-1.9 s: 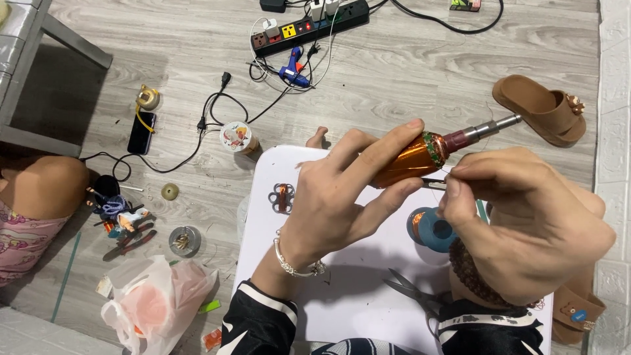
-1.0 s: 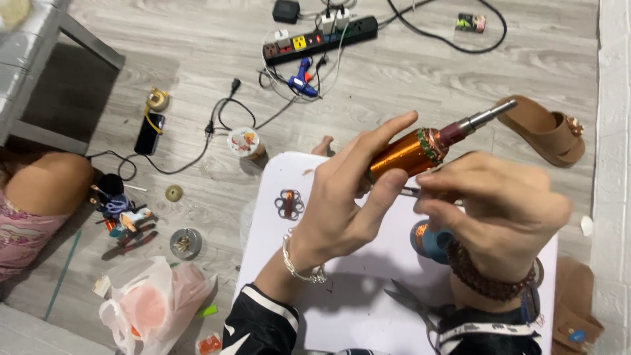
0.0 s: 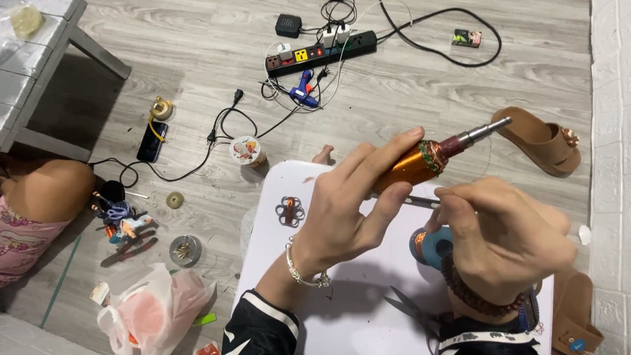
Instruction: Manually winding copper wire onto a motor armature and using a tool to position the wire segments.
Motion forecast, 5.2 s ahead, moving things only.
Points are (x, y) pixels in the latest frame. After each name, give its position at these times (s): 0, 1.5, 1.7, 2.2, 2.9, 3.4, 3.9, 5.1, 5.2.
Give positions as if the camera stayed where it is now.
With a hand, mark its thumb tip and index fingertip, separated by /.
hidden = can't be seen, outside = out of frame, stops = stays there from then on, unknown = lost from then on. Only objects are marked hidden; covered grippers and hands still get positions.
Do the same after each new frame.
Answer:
copper-wound motor armature: (416, 164) (422, 175) (425, 177) (422, 177) stops
left hand: (404, 182)/(415, 134) (407, 194)/(424, 145) (411, 196)/(426, 147) (409, 196)/(422, 149) (411, 198)/(424, 149) (410, 197)/(424, 148) (410, 196)/(426, 148) stops
right hand: (447, 186)/(446, 190) (443, 219)/(474, 189) (428, 220)/(453, 190) (438, 208)/(460, 184) (436, 209)/(457, 188) (434, 208)/(458, 189) (430, 207)/(458, 187) (425, 204)/(453, 185) (424, 205)/(453, 182)

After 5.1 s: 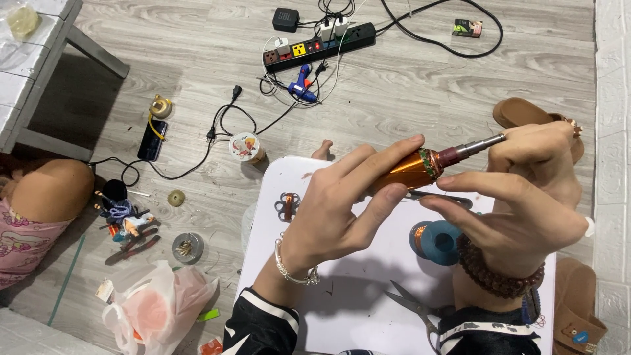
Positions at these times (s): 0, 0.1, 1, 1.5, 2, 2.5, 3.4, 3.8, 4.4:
copper-wound motor armature: (412, 170) (412, 170) (412, 172) (411, 172) (415, 177) (410, 170) (403, 161) (406, 166) (408, 168)
left hand: (399, 186)/(415, 139) (400, 187)/(416, 139) (401, 189)/(414, 142) (401, 189)/(414, 141) (416, 215)/(416, 144) (412, 206)/(408, 136) (412, 196)/(399, 128) (415, 199)/(403, 135) (417, 199)/(407, 138)
right hand: (420, 197)/(448, 177) (419, 198)/(448, 175) (444, 187)/(455, 170) (443, 180)/(451, 174) (447, 181)/(456, 172) (453, 185)/(470, 176) (426, 181)/(445, 161) (435, 189)/(445, 177) (428, 197)/(445, 178)

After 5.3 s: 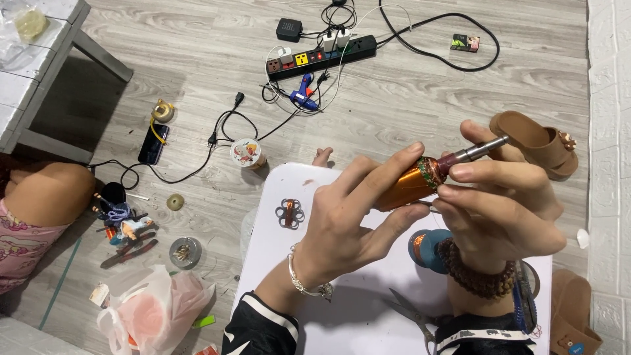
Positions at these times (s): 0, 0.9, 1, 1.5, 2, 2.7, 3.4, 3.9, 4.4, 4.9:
copper-wound motor armature: (412, 181) (415, 186) (414, 185) (414, 189) (407, 177) (423, 166) (399, 178) (396, 180) (394, 183) (392, 187)
left hand: (428, 207)/(416, 151) (427, 206)/(417, 156) (427, 206)/(417, 156) (426, 208)/(415, 158) (411, 199)/(414, 147) (406, 188)/(392, 159) (393, 195)/(385, 188) (391, 199)/(383, 191) (393, 200)/(389, 193) (389, 203)/(390, 190)
right hand: (442, 205)/(445, 194) (446, 208)/(451, 197) (443, 207)/(456, 196) (446, 213)/(450, 200) (430, 192)/(443, 185) (436, 194)/(531, 147) (421, 206)/(422, 208) (403, 208)/(408, 205) (400, 202)/(405, 202) (393, 203)/(400, 202)

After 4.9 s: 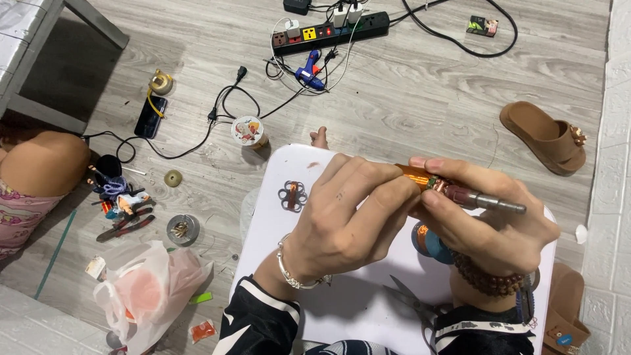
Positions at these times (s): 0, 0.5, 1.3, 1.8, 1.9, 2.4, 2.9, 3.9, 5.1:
copper-wound motor armature: (417, 177) (425, 187) (447, 192) (440, 193) (442, 193) (437, 194) (435, 199) (437, 197) (446, 204)
left hand: (415, 195)/(416, 181) (423, 200)/(421, 186) (414, 193)/(426, 170) (423, 199)/(425, 174) (426, 198)/(424, 175) (432, 198)/(419, 179) (438, 201)/(417, 185) (450, 217)/(419, 174) (459, 229)/(431, 188)
right hand: (415, 195)/(424, 194) (421, 214)/(439, 195) (449, 212)/(487, 187) (442, 218)/(473, 197) (445, 219)/(475, 195) (436, 221)/(469, 201) (429, 230)/(474, 211) (483, 231)/(491, 186) (495, 238)/(499, 198)

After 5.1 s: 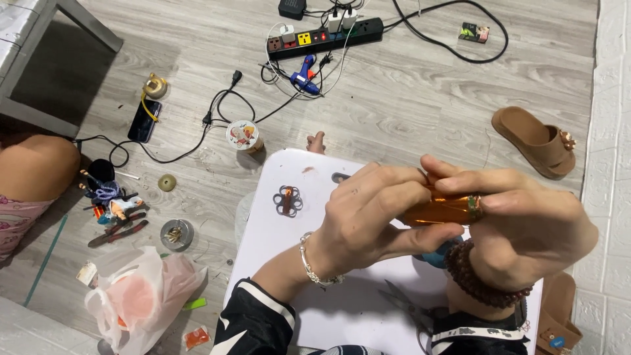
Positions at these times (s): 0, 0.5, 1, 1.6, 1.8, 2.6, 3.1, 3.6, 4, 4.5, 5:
left hand: (453, 234)/(425, 194) (451, 228)/(425, 192) (456, 234)/(427, 198) (459, 240)/(426, 204) (459, 246)/(432, 204) (461, 243)/(435, 205) (463, 245)/(434, 203) (461, 246)/(430, 206) stops
right hand: (488, 243)/(491, 203) (474, 214)/(481, 195) (473, 219)/(465, 194) (474, 224)/(466, 197) (480, 227)/(468, 199) (473, 228)/(468, 204) (467, 224)/(465, 207) (472, 228)/(462, 205) (472, 227)/(460, 210) (466, 229)/(458, 212) (467, 226)/(458, 208)

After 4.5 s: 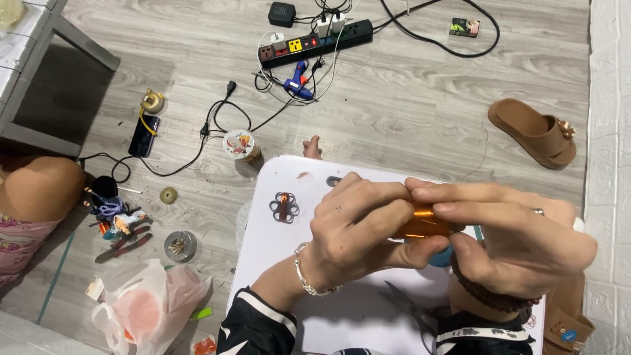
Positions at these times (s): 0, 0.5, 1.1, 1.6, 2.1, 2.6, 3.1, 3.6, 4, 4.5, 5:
copper-wound motor armature: (423, 221) (422, 221) (432, 212) (424, 194) (423, 203) (418, 196) (408, 198) (400, 194) (403, 187) (394, 178) (395, 179)
left hand: (441, 249)/(406, 212) (441, 247)/(410, 208) (419, 227)/(418, 192) (412, 213)/(414, 175) (419, 222)/(413, 183) (417, 214)/(410, 180) (403, 211)/(402, 179) (401, 206)/(399, 177) (399, 201)/(397, 168) (391, 191)/(388, 165) (389, 196)/(385, 162)
right hand: (448, 229)/(439, 212) (449, 226)/(439, 209) (456, 209)/(456, 194) (451, 196)/(456, 182) (449, 218)/(447, 209) (441, 212)/(444, 203) (430, 213)/(426, 200) (428, 201)/(418, 200) (426, 197)/(423, 191) (417, 181)/(419, 176) (418, 202)/(421, 143)

